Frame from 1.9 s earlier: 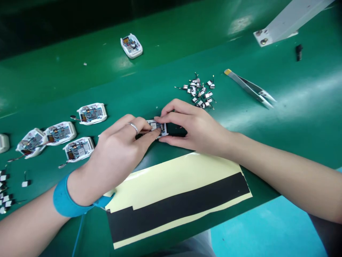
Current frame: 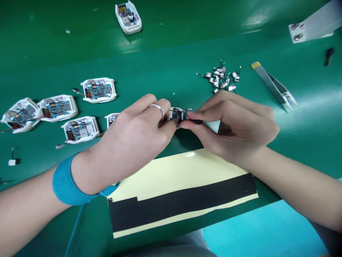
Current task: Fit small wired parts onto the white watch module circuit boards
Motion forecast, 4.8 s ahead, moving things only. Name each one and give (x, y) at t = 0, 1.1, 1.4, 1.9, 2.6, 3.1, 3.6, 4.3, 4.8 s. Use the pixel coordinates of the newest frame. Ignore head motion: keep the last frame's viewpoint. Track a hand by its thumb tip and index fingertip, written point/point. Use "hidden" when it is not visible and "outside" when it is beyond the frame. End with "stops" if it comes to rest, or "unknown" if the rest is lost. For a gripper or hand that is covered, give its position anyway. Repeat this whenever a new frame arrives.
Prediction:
white watch module: (174, 116) (175, 113) (174, 118) (178, 117) (162, 133) hidden outside hidden hidden
metal tweezers: (274, 86) (274, 86) (274, 86) (274, 86) (274, 86) (274, 86) (274, 86) (274, 86) (280, 78)
left hand: (163, 121)/(160, 132) (169, 125)/(195, 69) (174, 131)/(187, 72) unknown
right hand: (186, 121)/(195, 125) (183, 114)/(186, 117) (192, 114)/(189, 119) (204, 98)/(177, 100) unknown

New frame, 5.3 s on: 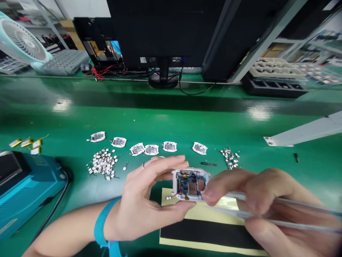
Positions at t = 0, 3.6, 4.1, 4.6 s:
white watch module: (191, 185) (188, 188) (189, 188) (162, 120)
metal tweezers: (267, 212) hidden hidden (246, 142)
left hand: (190, 202)/(187, 158) (191, 220)/(182, 197) (188, 214)/(185, 196) (164, 130)/(160, 126)

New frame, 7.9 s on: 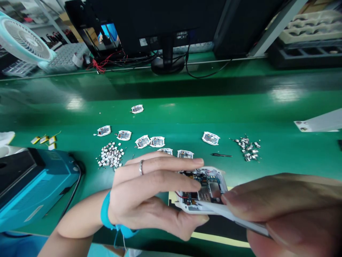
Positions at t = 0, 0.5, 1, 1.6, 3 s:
white watch module: hidden hidden hidden (163, 108) (135, 110)
white watch module: (185, 155) (185, 155) (185, 155) (185, 155) (216, 181)
metal tweezers: hidden hidden (255, 232) (311, 129) (306, 211)
left hand: (215, 211)/(199, 187) (222, 219)/(204, 195) (222, 216)/(209, 204) (165, 112)/(164, 109) (211, 204)/(209, 143)

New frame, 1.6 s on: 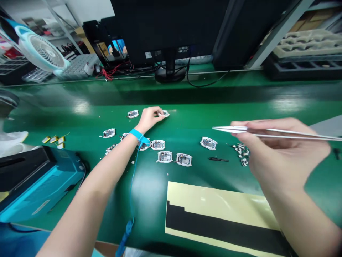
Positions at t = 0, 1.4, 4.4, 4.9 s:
white watch module: (164, 114) (138, 114) stops
white watch module: (184, 160) (200, 173) (185, 110) (173, 109)
metal tweezers: (278, 133) (269, 197) hidden (318, 134)
left hand: (166, 117)/(165, 115) (200, 195)/(196, 142) (189, 115)/(183, 115) (157, 145)/(166, 131)
right hand: (235, 131)/(254, 127) (229, 202)/(244, 190) unknown

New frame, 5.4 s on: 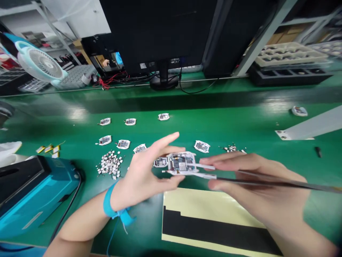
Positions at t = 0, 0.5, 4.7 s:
white watch module: (182, 163) (189, 180) (140, 160)
metal tweezers: (265, 179) (254, 198) (257, 190)
left hand: (179, 174)/(178, 133) (194, 202)/(195, 168) (151, 161)/(151, 138)
right hand: (208, 183)/(217, 168) (226, 211)/(236, 193) (205, 192)/(220, 183)

